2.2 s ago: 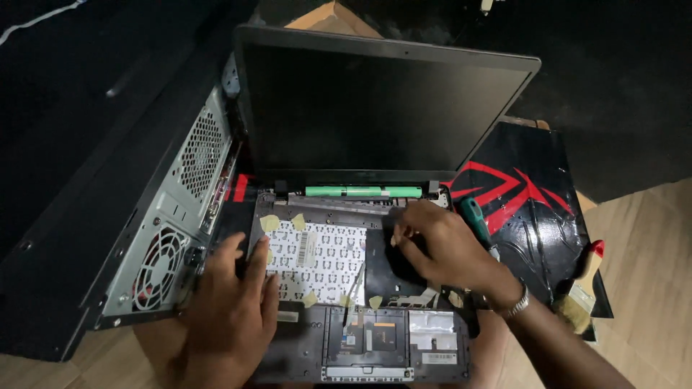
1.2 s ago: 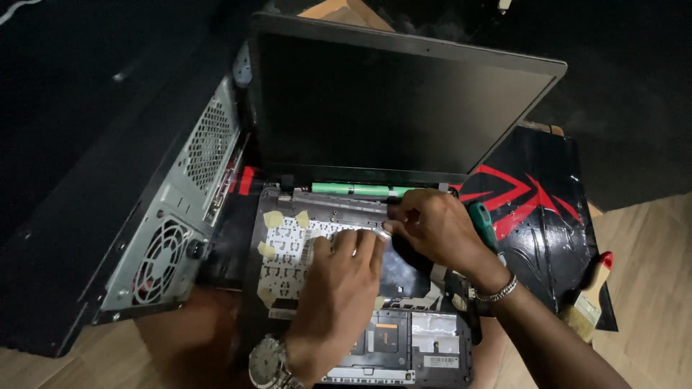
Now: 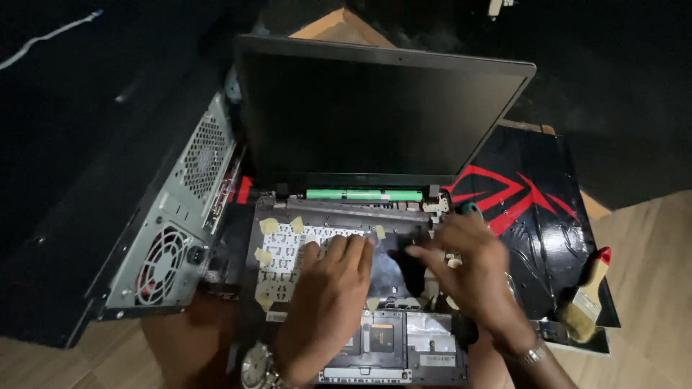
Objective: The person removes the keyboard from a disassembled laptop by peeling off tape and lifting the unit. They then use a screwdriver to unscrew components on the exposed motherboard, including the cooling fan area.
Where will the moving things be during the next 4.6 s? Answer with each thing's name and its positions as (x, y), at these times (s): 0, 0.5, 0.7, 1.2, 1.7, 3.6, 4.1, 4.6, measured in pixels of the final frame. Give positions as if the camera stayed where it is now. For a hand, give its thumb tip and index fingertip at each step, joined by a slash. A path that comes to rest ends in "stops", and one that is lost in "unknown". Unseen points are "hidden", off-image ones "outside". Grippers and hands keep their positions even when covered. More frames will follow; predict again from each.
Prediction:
silver laptop keyboard panel: (370, 294) (358, 304) (363, 308) (356, 286) (361, 277) (21, 103) outside hidden
left hand: (367, 259)/(369, 243) (250, 331)/(258, 287) (211, 378)/(244, 310) (249, 323)/(241, 305) (233, 327)/(243, 321) outside outside unknown
right hand: (407, 251)/(428, 256) (485, 352)/(486, 336) (484, 359)/(475, 353) (447, 352)/(452, 344) (480, 326)/(476, 323) (506, 281)/(492, 260) unknown

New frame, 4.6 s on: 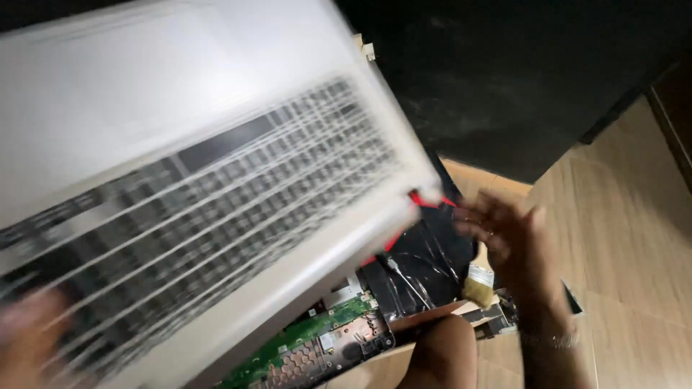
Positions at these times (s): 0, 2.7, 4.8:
green-handled screwdriver: (394, 266) (378, 248) hidden
right hand: (502, 211)/(463, 223) (388, 267)/(387, 255) unknown

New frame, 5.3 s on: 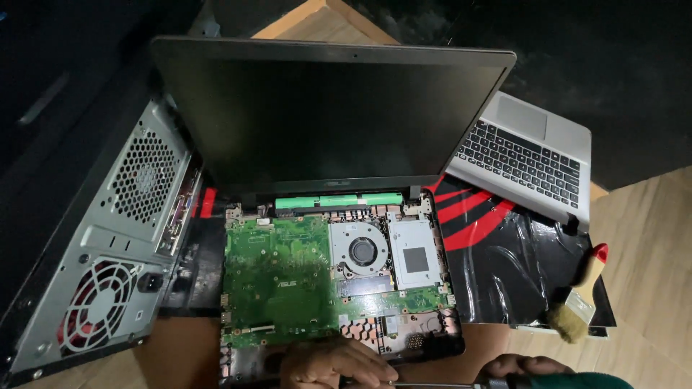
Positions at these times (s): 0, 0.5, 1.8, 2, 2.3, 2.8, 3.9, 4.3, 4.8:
green-handled screwdriver: hidden (521, 377) (505, 350) (508, 344) (499, 321) (436, 260) (349, 262) (335, 259) (360, 255)
left hand: outside/(372, 375) outside/(369, 386) (402, 382)/(386, 347) (380, 381)/(365, 336) (335, 344)/(316, 291) (356, 360)/(327, 280) (356, 360)/(321, 278) (354, 361)/(318, 275) (355, 362)/(317, 274)

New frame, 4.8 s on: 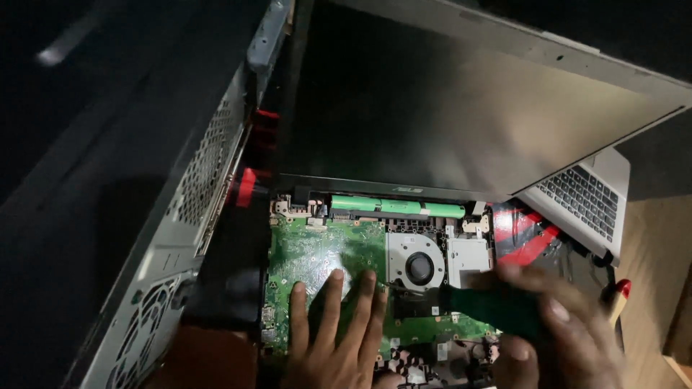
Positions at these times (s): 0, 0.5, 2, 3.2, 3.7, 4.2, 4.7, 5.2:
green-handled screwdriver: (487, 305) (489, 300) (489, 292) (495, 295) (524, 296) (507, 296) (492, 306) (495, 288)
left hand: outside/(384, 293) (410, 387)/(384, 290) outside/(384, 292) (407, 387)/(383, 289) (400, 388)/(386, 294) stops
right hand: (517, 325)/(556, 290) (538, 336)/(564, 265) (515, 325)/(550, 249) (495, 334)/(551, 266) (553, 320)/(617, 267) (528, 317)/(587, 271) (513, 335)/(533, 278) (508, 309)/(570, 263)

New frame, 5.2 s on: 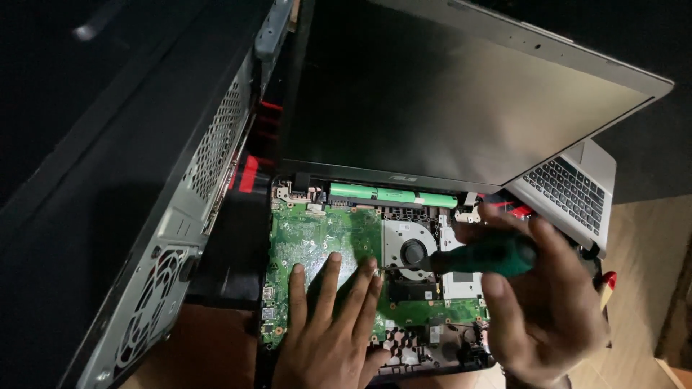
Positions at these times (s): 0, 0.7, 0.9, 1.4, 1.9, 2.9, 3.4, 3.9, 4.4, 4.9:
green-handled screwdriver: (476, 257) (475, 251) (489, 250) (496, 229) (378, 161) (357, 158) (324, 170) (299, 166) (306, 163) (300, 155)
left hand: (393, 366)/(381, 275) (392, 365)/(381, 278) (391, 365)/(381, 276) (356, 323)/(321, 265) (326, 274)/(302, 246) (332, 278)/(307, 247) (319, 269)/(299, 245) (275, 272)/(280, 260) (286, 276)/(280, 254) (289, 277)/(282, 257)
right hand: (488, 277)/(540, 230) (470, 271)/(526, 218) (492, 266)/(552, 213) (512, 239)/(581, 184) (387, 169)/(437, 102) (368, 165)/(402, 103) (329, 192)/(357, 140) (318, 188)/(322, 119) (300, 188)/(326, 108) (310, 170)/(322, 98)

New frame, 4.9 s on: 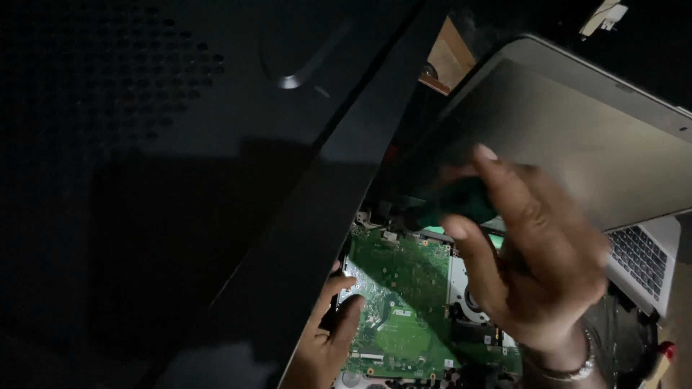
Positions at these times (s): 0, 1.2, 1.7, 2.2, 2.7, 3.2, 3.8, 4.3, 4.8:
green-handled screwdriver: (446, 205) (479, 214) (484, 225) (470, 234) (659, 362) outside outside outside outside
left hand: (361, 303)/(355, 281) (365, 312)/(358, 294) (365, 310)/(356, 292) (368, 310)/(355, 291) (372, 323)/(372, 284) (384, 373)/(391, 319) (370, 378)/(376, 318) (399, 387)/(415, 336) outside/(545, 365)
right hand: (448, 220)/(485, 159) (450, 227)/(474, 153) (452, 243)/(475, 176) (427, 237)/(446, 172) (637, 345)/outside outside outside outside outside

